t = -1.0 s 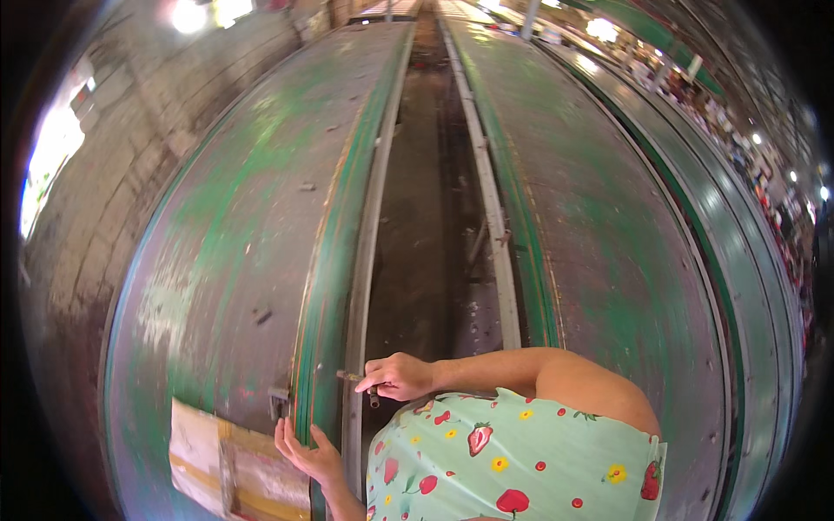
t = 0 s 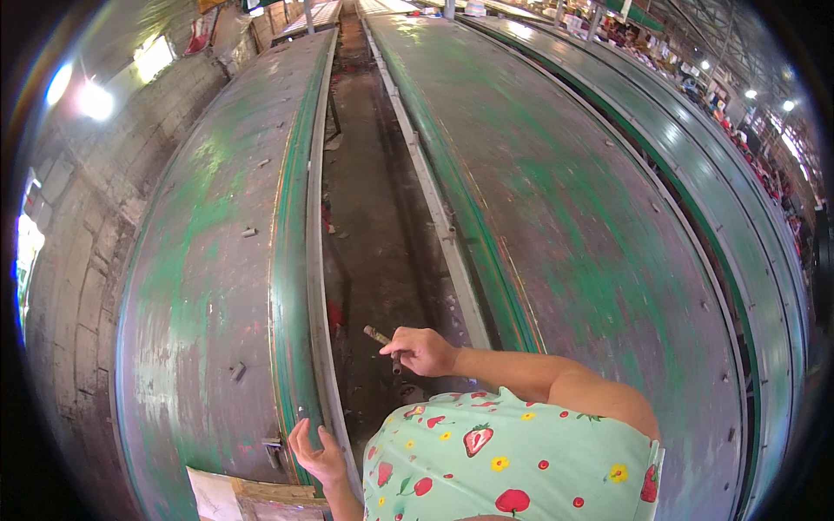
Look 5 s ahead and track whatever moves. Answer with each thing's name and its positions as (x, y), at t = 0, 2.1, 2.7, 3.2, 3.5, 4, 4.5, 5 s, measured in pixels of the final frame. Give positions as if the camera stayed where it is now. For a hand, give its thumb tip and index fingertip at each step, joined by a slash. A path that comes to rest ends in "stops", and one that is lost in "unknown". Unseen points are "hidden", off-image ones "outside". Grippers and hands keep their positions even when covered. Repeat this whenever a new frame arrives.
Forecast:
Y-shaped socket wrench: (387, 346) (370, 406) (369, 405) (368, 407) (355, 425) (330, 471) (313, 483) (293, 397)
small metal stopper clamp: hidden (336, 511) (331, 509) (331, 507) (329, 510) outside outside outside
left hand: (320, 431)/(306, 421) (330, 498)/(329, 501) (324, 494)/(323, 498) (324, 492)/(323, 496) (322, 497)/(320, 500) outside outside outside
right hand: (401, 356)/(385, 351) (395, 395)/(374, 405) (394, 395)/(373, 404) (395, 397)/(373, 406) (382, 411)/(362, 423) (355, 453)/(340, 464) (337, 466)/(326, 480) (295, 379)/(290, 389)

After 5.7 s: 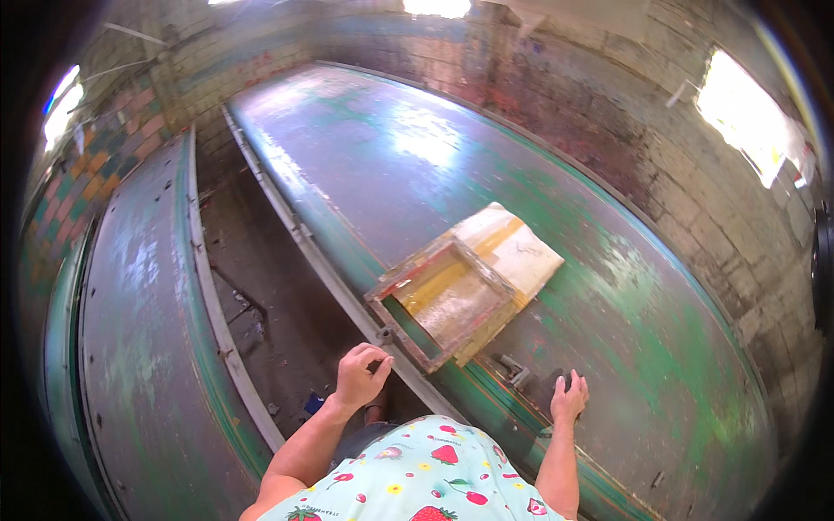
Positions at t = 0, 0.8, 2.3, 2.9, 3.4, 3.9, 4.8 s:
wooden screen-printing frame with taped cardboard: (463, 287) (463, 287) (466, 290) (460, 284) (466, 290) (468, 290) (482, 286)
Y-shaped socket wrench: (547, 433) (566, 436) stops
small metal stopper clamp: (567, 382) (511, 365) (521, 372) (516, 377) (516, 376) (513, 374) (534, 386)
bunch of metal stopper clamps: (513, 371) (503, 364) (521, 372) (516, 378) (516, 378) (514, 378) (528, 387)
small metal stopper clamp: (374, 366) (354, 362) (371, 283) hidden hidden hidden hidden
left hand: (390, 360)/(386, 359) (367, 353)/(364, 354) (380, 285)/(381, 275) (386, 283)/(387, 275) (389, 293)/(389, 281) (389, 296)/(391, 284) (405, 286)/(412, 272)
right hand: (557, 379)/(574, 371) (508, 371)/(515, 359) (499, 381)/(510, 372) (497, 392)/(510, 380) (496, 392)/(509, 379) (494, 390)/(507, 378) (519, 397)/(531, 389)

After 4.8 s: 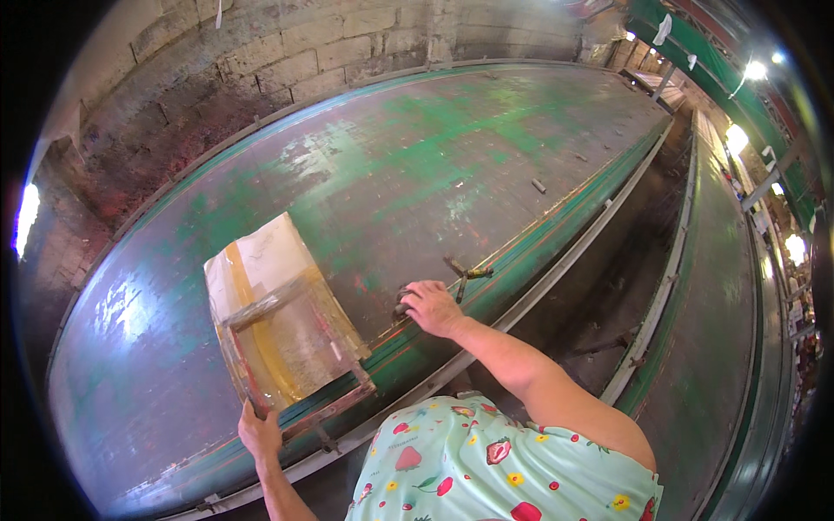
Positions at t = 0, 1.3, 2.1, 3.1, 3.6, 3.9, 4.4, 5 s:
wooden screen-printing frame with taped cardboard: (283, 326) (421, 252) (275, 309) (284, 340) stops
small metal stopper clamp: (404, 300) (498, 224) (507, 249) (433, 315) (428, 322) stops
bunch of metal stopper clamps: (403, 303) (496, 224) (506, 226) stops
left hand: (271, 411)/(256, 400) (432, 325)/(400, 317) (266, 379)/(252, 374) (273, 424)/(257, 408) (277, 424)/(264, 412) (275, 423)/(271, 425) (263, 423)/(258, 417) (257, 426)/(261, 437)
right hand: (410, 313)/(405, 300) (494, 229)/(496, 218) (503, 252)/(499, 247) (428, 321)/(434, 313) (429, 328)/(430, 313) stops

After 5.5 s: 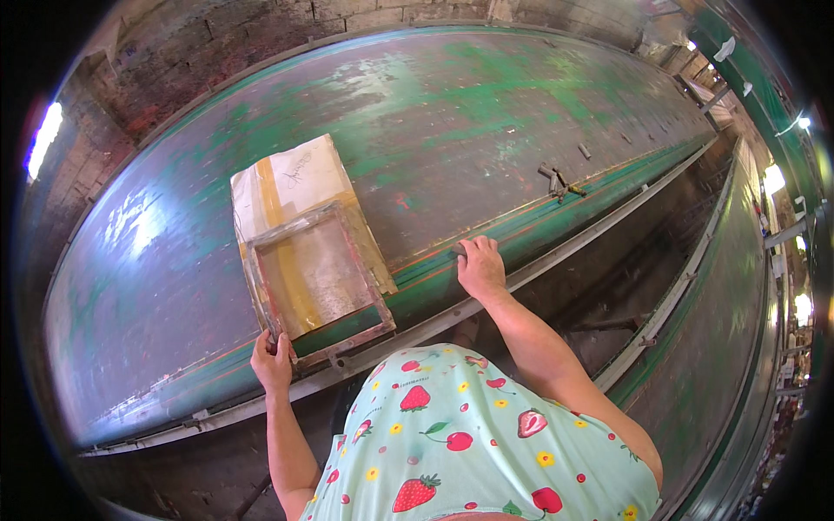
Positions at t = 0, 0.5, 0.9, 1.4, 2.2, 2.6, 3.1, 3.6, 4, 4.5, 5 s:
wooden screen-printing frame with taped cardboard: (309, 250) (308, 243) (375, 203) (455, 187) (464, 185) (458, 190) (456, 191) (463, 189) stops
small metal stopper clamp: (459, 251) (472, 242) (536, 222) (559, 228) (537, 248) (545, 252) (535, 263) (529, 269) (524, 270) (522, 272) (516, 281)
left hand: (280, 335)/(269, 331) (269, 327)/(267, 325) (361, 275)/(345, 266) (461, 250)/(433, 240) (475, 254)/(440, 238) (467, 257)/(432, 238) (462, 258)/(433, 242) (458, 254)/(443, 232) (495, 266)/(503, 247) (518, 279)/(528, 254) (515, 277)/(524, 263)
right hand: (460, 259)/(463, 243) (467, 247)/(473, 238) (527, 223)/(529, 217) (551, 232)/(552, 222) (534, 253)/(535, 240) (544, 259)/(546, 242) (536, 270)/(535, 255) (527, 276)/(527, 260) (527, 277)/(526, 261) (526, 278)/(527, 268) (516, 284)/(519, 284)

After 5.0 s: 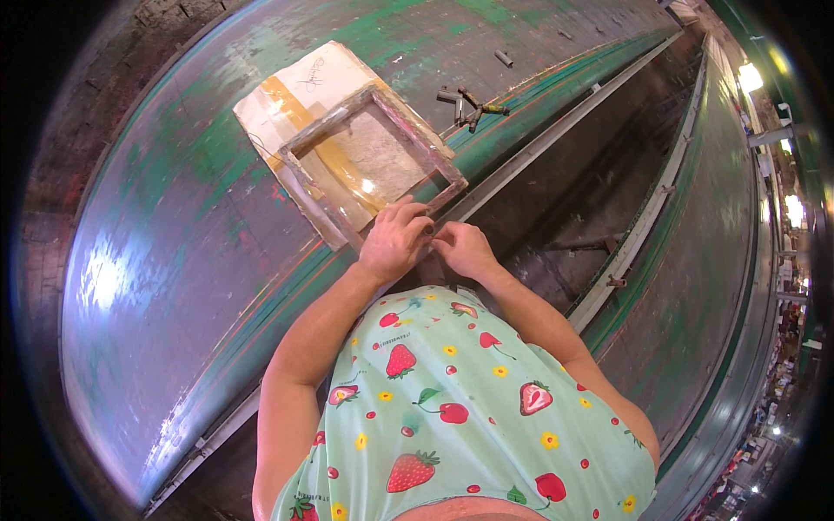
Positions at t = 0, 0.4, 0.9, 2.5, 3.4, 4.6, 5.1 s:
wooden screen-printing frame with taped cardboard: (349, 147) (349, 146) (350, 142) (347, 154) (325, 140) (216, 275) (221, 268)
Y-shaped socket wrench: (481, 108) (481, 108) (482, 110) (442, 243) (439, 238) stops
small metal stopper clamp: (431, 240) (437, 231) hidden hidden (436, 205) stops
small metal stopper clamp: hidden hidden hidden (339, 232) hidden (213, 356) (218, 351)
left hand: (424, 240)/(430, 223) (422, 238)/(428, 222) (414, 253)/(436, 219) (354, 228)/(329, 218) (315, 205)/(296, 205) (219, 352)/(206, 347) (224, 350)/(209, 345)
right hand: (432, 244)/(439, 241) (443, 238)/(447, 233) (484, 136)/(478, 113) (429, 242)/(431, 219) (428, 232)/(428, 217) (431, 222)/(432, 209) (430, 223)/(431, 210)

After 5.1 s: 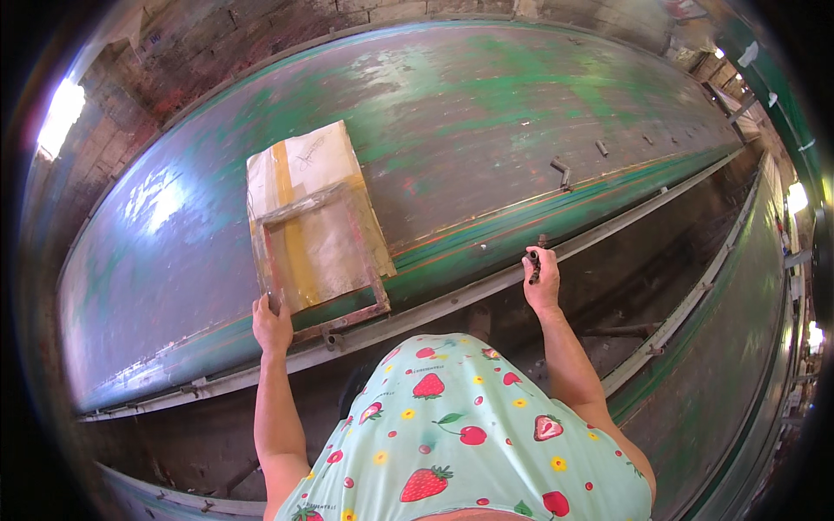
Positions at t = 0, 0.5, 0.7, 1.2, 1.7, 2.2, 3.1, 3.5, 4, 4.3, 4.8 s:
small metal stopper clamp: (274, 303) (273, 303) (273, 303) (272, 304) (273, 305) (273, 306) (264, 312) (271, 310) (273, 311) (274, 309) (262, 292)
left hand: (281, 305)/(267, 294) (280, 306)/(266, 294) (280, 306)/(267, 295) (280, 306)/(268, 298) (281, 307)/(270, 302) (282, 306)/(272, 305) (273, 314)/(266, 311) (280, 313)/(273, 310) (282, 313)/(274, 310) (284, 309)/(274, 308) (271, 294)/(263, 295)

